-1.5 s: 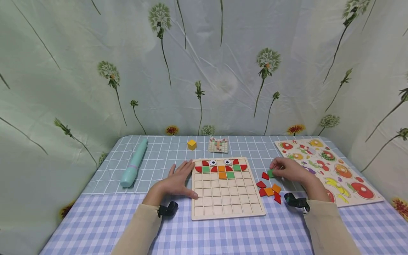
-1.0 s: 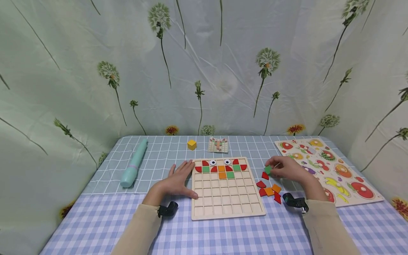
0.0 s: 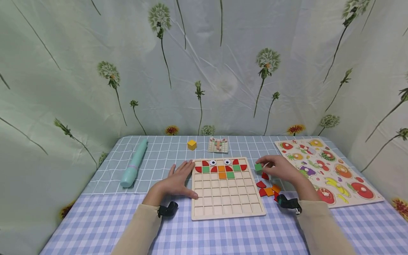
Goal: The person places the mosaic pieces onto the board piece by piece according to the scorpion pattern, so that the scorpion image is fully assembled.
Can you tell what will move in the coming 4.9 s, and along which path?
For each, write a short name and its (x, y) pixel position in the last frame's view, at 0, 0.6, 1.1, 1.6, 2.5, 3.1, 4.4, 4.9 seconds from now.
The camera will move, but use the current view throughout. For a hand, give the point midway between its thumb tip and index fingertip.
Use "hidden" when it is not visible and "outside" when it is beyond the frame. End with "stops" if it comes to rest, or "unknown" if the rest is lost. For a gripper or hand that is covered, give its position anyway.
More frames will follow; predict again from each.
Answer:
green square tile: (258, 167) (251, 166) (243, 167) (232, 169) (218, 173) (214, 175) stops
right hand: (258, 168) (252, 167) (243, 168) (232, 169) (218, 174) (213, 177) (232, 174) (244, 172)

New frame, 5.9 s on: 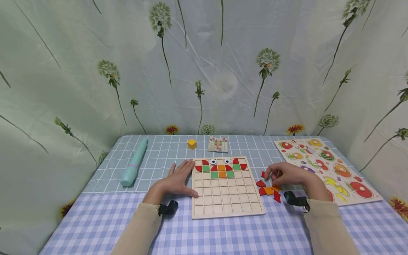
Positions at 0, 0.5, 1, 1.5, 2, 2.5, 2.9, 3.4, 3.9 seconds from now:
orange square tile: (276, 188) (275, 187) (273, 182) (269, 179) (258, 170) (248, 170) (240, 172) (232, 176) (228, 179)
right hand: (268, 184) (273, 190) (270, 185) (267, 179) (255, 171) (246, 170) (238, 173) (231, 177) (226, 181)

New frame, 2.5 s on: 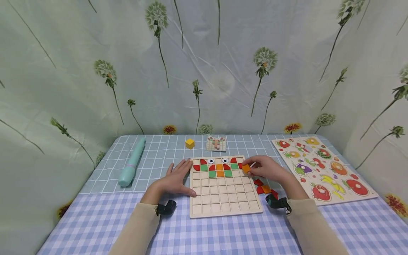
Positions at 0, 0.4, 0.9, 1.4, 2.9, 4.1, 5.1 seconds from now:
orange square tile: (246, 169) (238, 171) (230, 175) (225, 178) (221, 181) stops
right hand: (243, 170) (236, 172) (229, 176) (224, 180) (229, 177) (256, 173) (261, 176)

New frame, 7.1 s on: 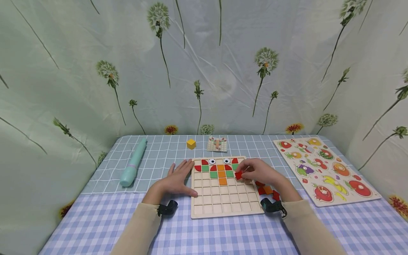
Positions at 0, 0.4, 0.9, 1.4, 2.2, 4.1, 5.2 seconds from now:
red quarter-circle tile: (238, 175) (234, 179) (230, 180) stops
red quarter-circle tile: (259, 183) (259, 183) (259, 183) (259, 183) (259, 183) (248, 174) (218, 178)
right hand: (238, 175) (232, 178) (230, 180) (229, 180) (244, 174) (244, 175) (213, 177)

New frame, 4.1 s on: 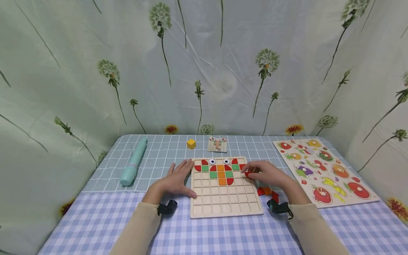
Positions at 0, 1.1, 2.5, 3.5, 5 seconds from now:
red quarter-circle tile: (248, 174) (218, 179) (213, 181) stops
right hand: (244, 176) (213, 177) (209, 184) (235, 178) (264, 191)

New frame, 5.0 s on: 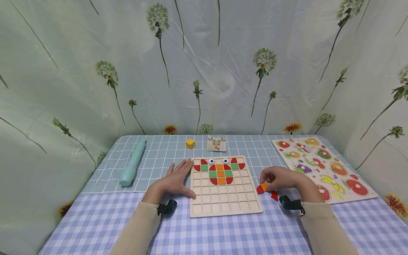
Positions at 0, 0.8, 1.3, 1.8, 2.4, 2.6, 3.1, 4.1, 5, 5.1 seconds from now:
orange square tile: (265, 186) (258, 178) (252, 174) (248, 175) (242, 176) (239, 178) (234, 180) (226, 187) stops
right hand: (263, 189) (255, 176) (249, 175) (246, 176) (239, 178) (237, 179) (232, 181) (224, 189) stops

